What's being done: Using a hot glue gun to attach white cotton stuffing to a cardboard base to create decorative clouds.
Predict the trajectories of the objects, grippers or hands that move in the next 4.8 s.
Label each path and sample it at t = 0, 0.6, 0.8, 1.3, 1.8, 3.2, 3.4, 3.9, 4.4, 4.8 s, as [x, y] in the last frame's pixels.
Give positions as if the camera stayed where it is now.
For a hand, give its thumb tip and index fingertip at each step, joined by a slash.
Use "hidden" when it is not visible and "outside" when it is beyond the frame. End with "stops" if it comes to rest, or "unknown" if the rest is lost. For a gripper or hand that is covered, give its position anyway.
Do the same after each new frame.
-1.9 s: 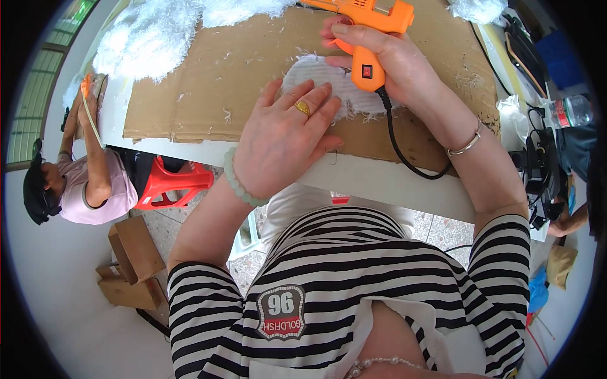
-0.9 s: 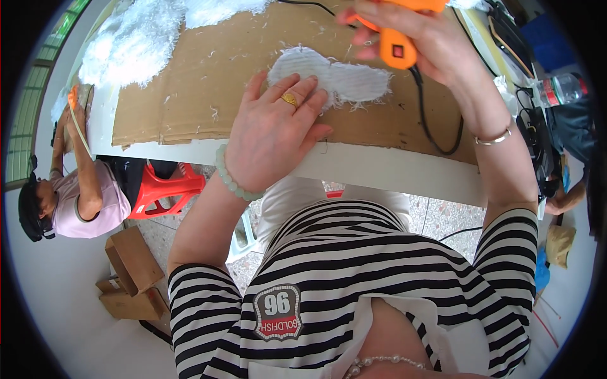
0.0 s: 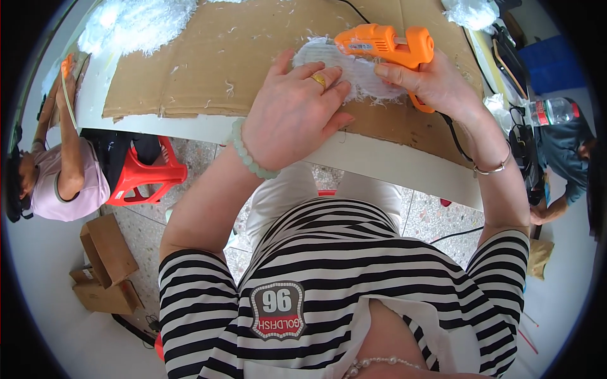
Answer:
orange hot glue gun: [395, 51] [399, 52] [405, 55] [419, 62] [420, 64] [431, 72] [436, 76] [464, 79] [456, 87] [453, 85]
right hand: [379, 69]/[379, 56] [386, 72]/[390, 64] [393, 76]/[401, 72] [407, 83]/[416, 81] [409, 86]/[412, 84] [418, 94]/[426, 87] [424, 98]/[431, 89] [451, 103]/[455, 96] [444, 108]/[447, 100] [439, 110]/[449, 103]

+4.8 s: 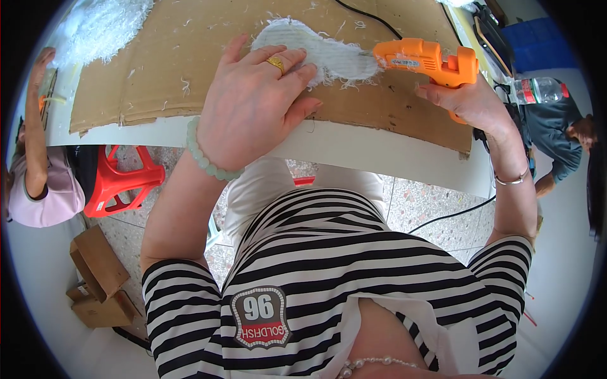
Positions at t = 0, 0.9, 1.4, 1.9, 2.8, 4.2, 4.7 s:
orange hot glue gun: [433, 63] [425, 56] [414, 51] [437, 59] [401, 35] [398, 38] [395, 37]
white fluffy fabric cutout: [317, 54] [317, 54] [317, 54] [317, 54] [317, 50] [302, 60] [306, 61]
right hand: [419, 89]/[430, 81] [413, 84]/[423, 76] [404, 79]/[413, 69] [426, 87]/[435, 78] [386, 34]/[362, 34] [376, 32]/[355, 33] [374, 33]/[352, 32]

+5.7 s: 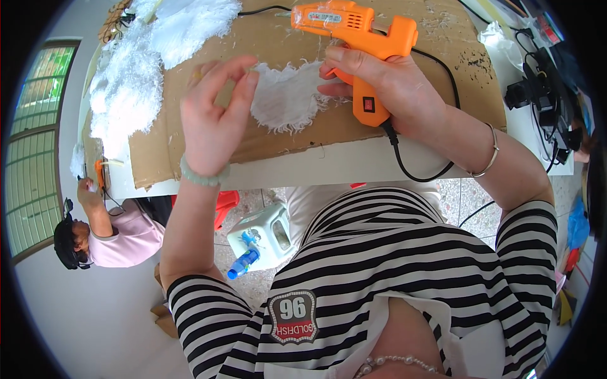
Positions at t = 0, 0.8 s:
orange hot glue gun: [362, 38] [389, 25]
white fluffy fabric cutout: [290, 95] [313, 88]
left hand: [253, 80]/[258, 65] [297, 62]/[303, 60]
right hand: [337, 49]/[324, 51] [359, 31]/[346, 32]

